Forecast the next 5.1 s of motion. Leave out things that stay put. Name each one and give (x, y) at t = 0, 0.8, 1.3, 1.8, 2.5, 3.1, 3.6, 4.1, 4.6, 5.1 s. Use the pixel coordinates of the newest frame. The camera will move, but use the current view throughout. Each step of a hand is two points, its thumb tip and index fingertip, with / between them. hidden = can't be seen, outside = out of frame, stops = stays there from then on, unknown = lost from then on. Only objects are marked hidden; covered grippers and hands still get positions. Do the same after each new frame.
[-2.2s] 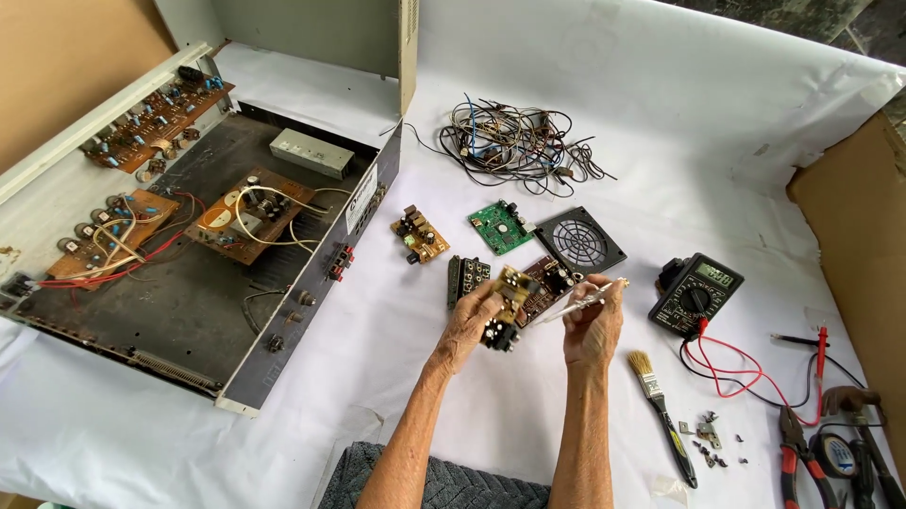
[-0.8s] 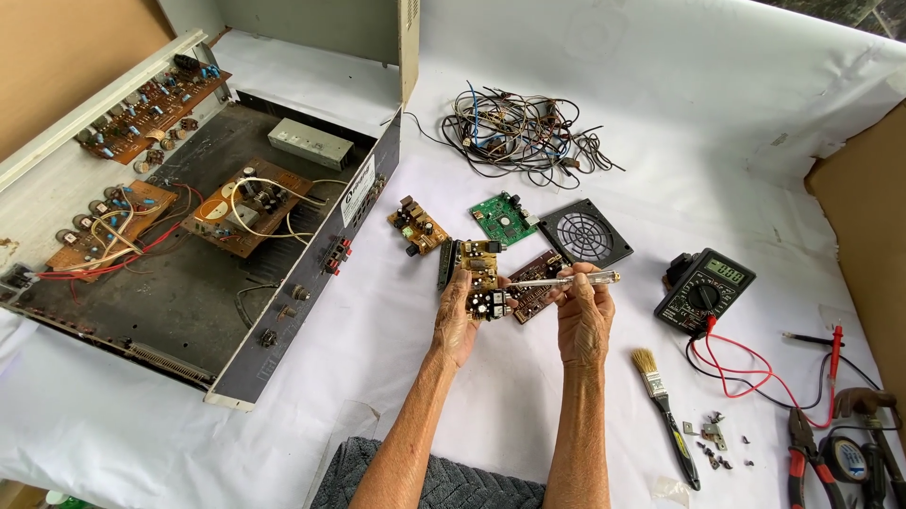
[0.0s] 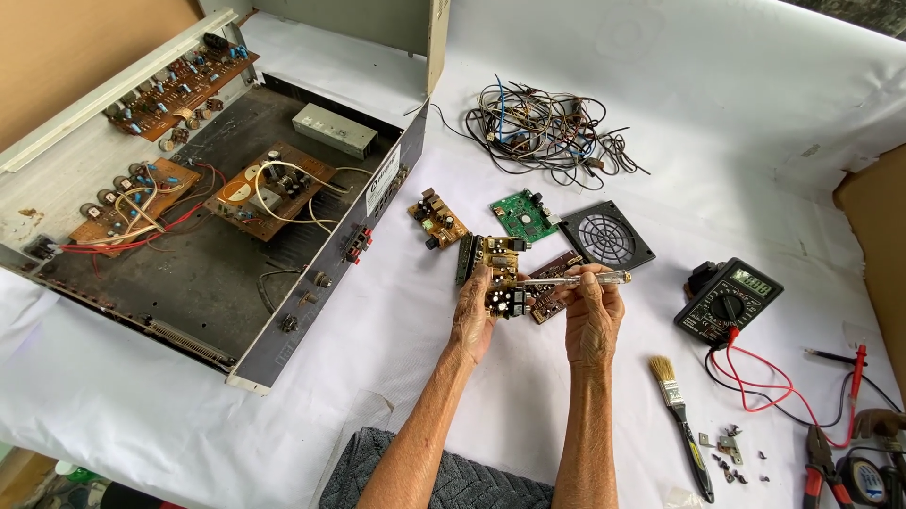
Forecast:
yellow circuit board with black jacks: (501, 276) (505, 276) (503, 277) (501, 275) (499, 270) (493, 267) (494, 266) (483, 257) (450, 248) (443, 250)
clear-handled tester screwdriver: (573, 280) (576, 278) (571, 280) (568, 281) (576, 285) (574, 284) (582, 283) (567, 279) (543, 286) (537, 285)
left hand: (481, 271)/(482, 264) (484, 271)/(484, 265) (483, 267)/(483, 261) (483, 266)/(504, 258) (488, 266)/(498, 246) (493, 271)/(492, 245) (500, 280)/(493, 249) (480, 261)/(476, 240) (450, 255)/(448, 236) (448, 253)/(445, 228)
right hand: (590, 274)/(587, 268) (594, 273)/(590, 269) (584, 271)/(583, 268) (582, 272)/(579, 269) (594, 271)/(588, 272) (587, 271)/(583, 272) (598, 272)/(594, 272) (574, 272)/(574, 270) (540, 284)/(535, 281) (542, 283)/(528, 278)

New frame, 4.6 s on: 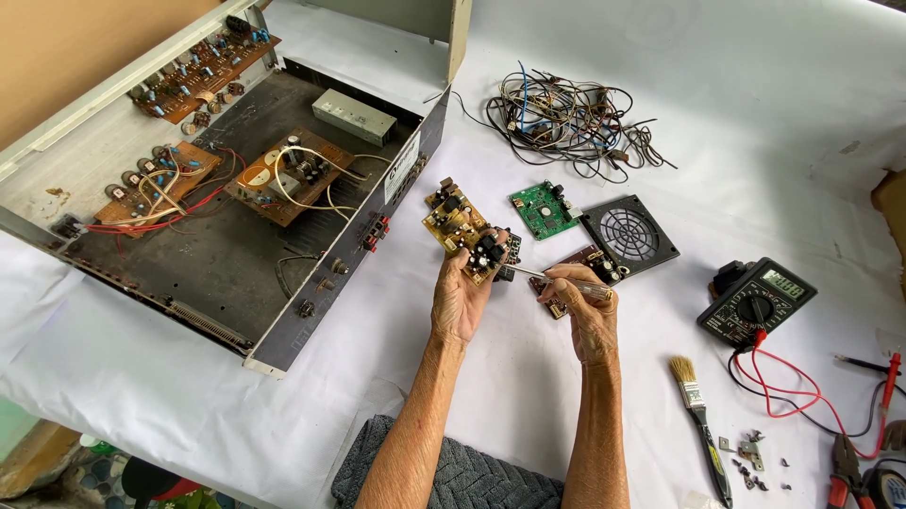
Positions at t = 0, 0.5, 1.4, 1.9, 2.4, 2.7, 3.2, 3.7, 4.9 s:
clear-handled tester screwdriver: (562, 281) (556, 280) (562, 279) (561, 281) (555, 281) (555, 280) (553, 279) (551, 279) (544, 278)
right hand: (559, 279)/(554, 276) (561, 278)/(546, 273) (571, 282)/(555, 278) (570, 283)/(555, 281) (554, 279)/(543, 273) (551, 277)/(542, 272) (551, 276)/(541, 271) (549, 278)/(537, 273) (542, 278)/(531, 271)

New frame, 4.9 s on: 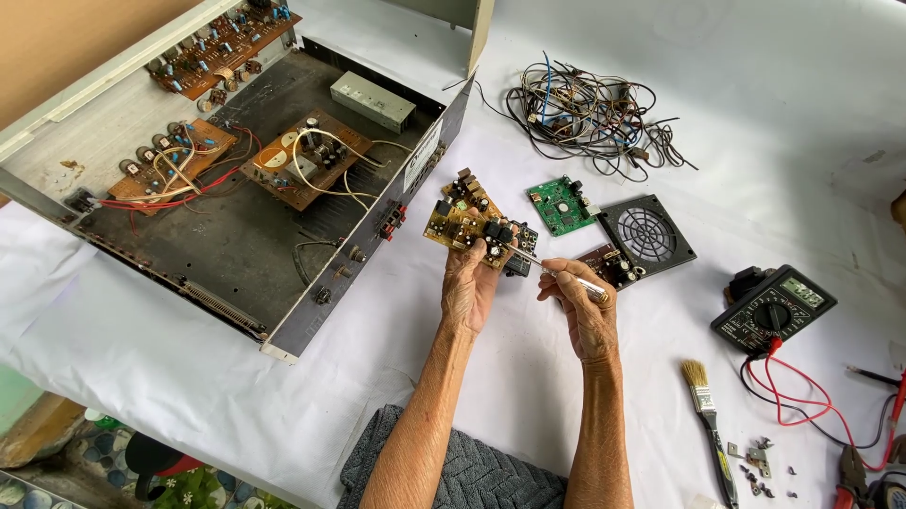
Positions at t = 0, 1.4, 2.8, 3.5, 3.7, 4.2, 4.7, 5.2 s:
yellow circuit board with black jacks: (470, 232) (472, 233) (474, 234) (475, 235) (480, 235) (516, 252) (514, 251) (525, 248)
clear-handled tester screwdriver: (561, 274) (562, 276) (564, 274) (573, 274) (585, 272) (610, 263) (620, 272) (619, 268)
left hand: (483, 239)/(467, 212) (485, 244)/(470, 222) (490, 240)/(472, 215) (488, 238)/(471, 212) (492, 240)/(476, 216) (524, 254)/(519, 233) (522, 253)/(514, 235) (533, 265)/(516, 226)
right hand: (558, 274)/(547, 267) (559, 278)/(549, 270) (563, 269)/(550, 267) (587, 268)/(570, 268) (607, 266)/(590, 264) (622, 266)/(617, 258) (651, 269)/(626, 268) (645, 266)/(628, 261)

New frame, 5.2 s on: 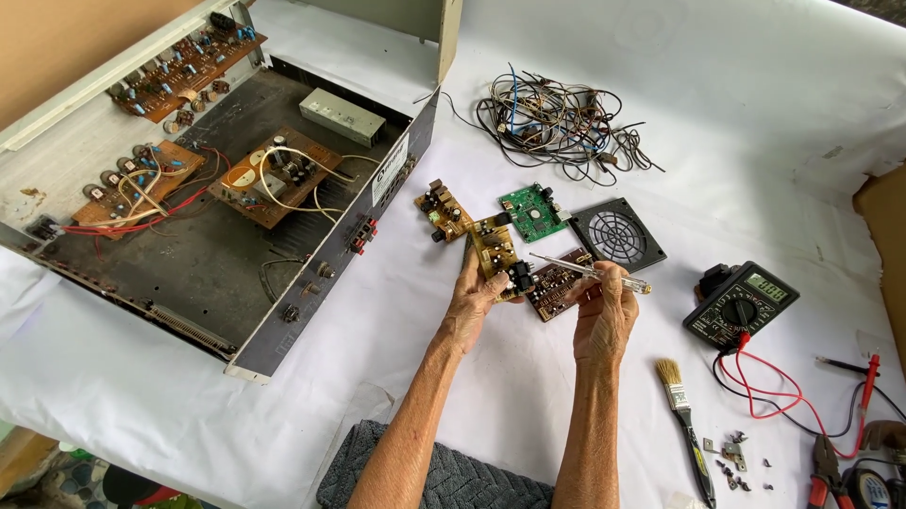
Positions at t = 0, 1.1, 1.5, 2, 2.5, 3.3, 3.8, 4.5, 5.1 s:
yellow circuit board with black jacks: (498, 256) (505, 263) (506, 265) (506, 266) (506, 266) (512, 264) (513, 265) (514, 262) (521, 261)
left hand: (506, 272)/(489, 234) (515, 276)/(501, 241) (517, 278)/(506, 246) (517, 279)/(510, 254) (511, 277)/(502, 252) (510, 267)/(497, 241) (504, 268)/(494, 244) (507, 268)/(506, 245) (506, 270)/(507, 248)

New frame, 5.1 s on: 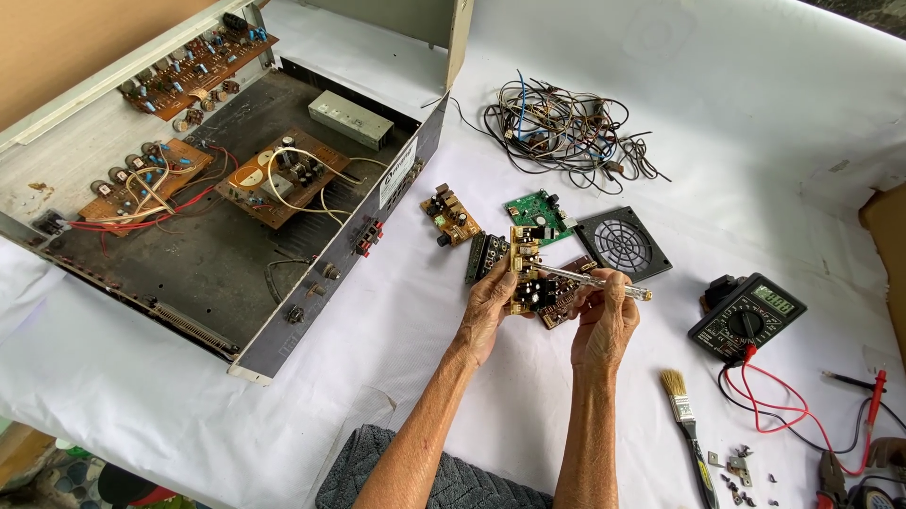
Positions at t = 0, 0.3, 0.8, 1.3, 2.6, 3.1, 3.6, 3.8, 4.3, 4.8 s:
yellow circuit board with black jacks: (525, 269) (521, 269) (519, 266) (521, 266) (503, 259) (506, 259) (504, 256) (500, 253) stops
left hand: (510, 277)/(511, 256) (514, 270)/(510, 240) (504, 272)/(504, 247) (507, 272)/(508, 250) (514, 287)/(503, 251) (508, 281)/(500, 248) (508, 275)/(484, 247) (506, 274)/(480, 243) (505, 285)/(481, 243) (508, 292)/(487, 241)
right hand: (620, 277)/(597, 273) (622, 277)/(598, 273) (620, 276)/(597, 272) (617, 275)/(596, 273) (639, 280)/(614, 283) (635, 281)/(609, 282) (628, 278)/(609, 282) (619, 276)/(599, 280) (611, 275)/(591, 281) (601, 273)/(581, 279)

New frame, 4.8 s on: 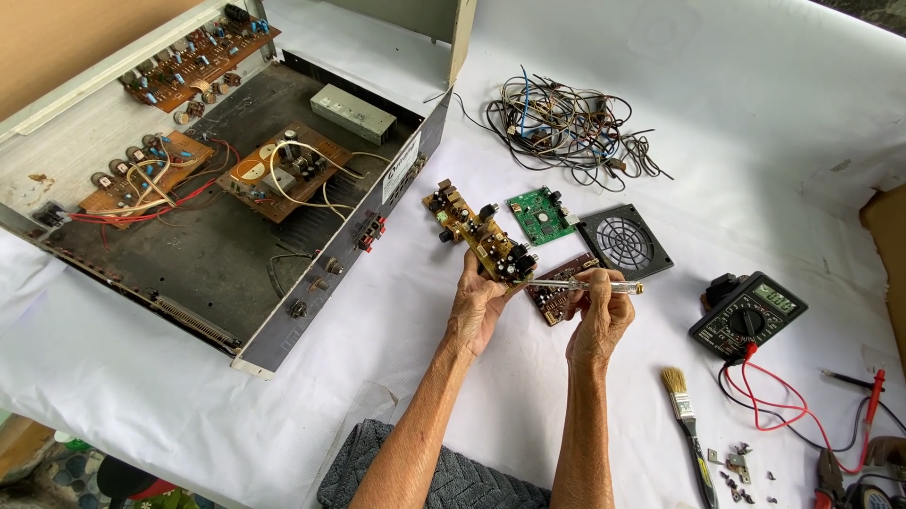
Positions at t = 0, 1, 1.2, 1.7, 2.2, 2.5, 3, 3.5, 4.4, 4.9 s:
left hand: (510, 288)/(489, 237) (509, 284)/(488, 239) (512, 285)/(489, 240) (508, 289)/(487, 243) (494, 270)/(484, 239) (498, 266)/(489, 235) stops
right hand: (604, 270)/(584, 276) (599, 269)/(580, 276) (600, 269)/(581, 276) (602, 270)/(582, 277) (605, 270)/(586, 276) (612, 273)/(590, 277) stops

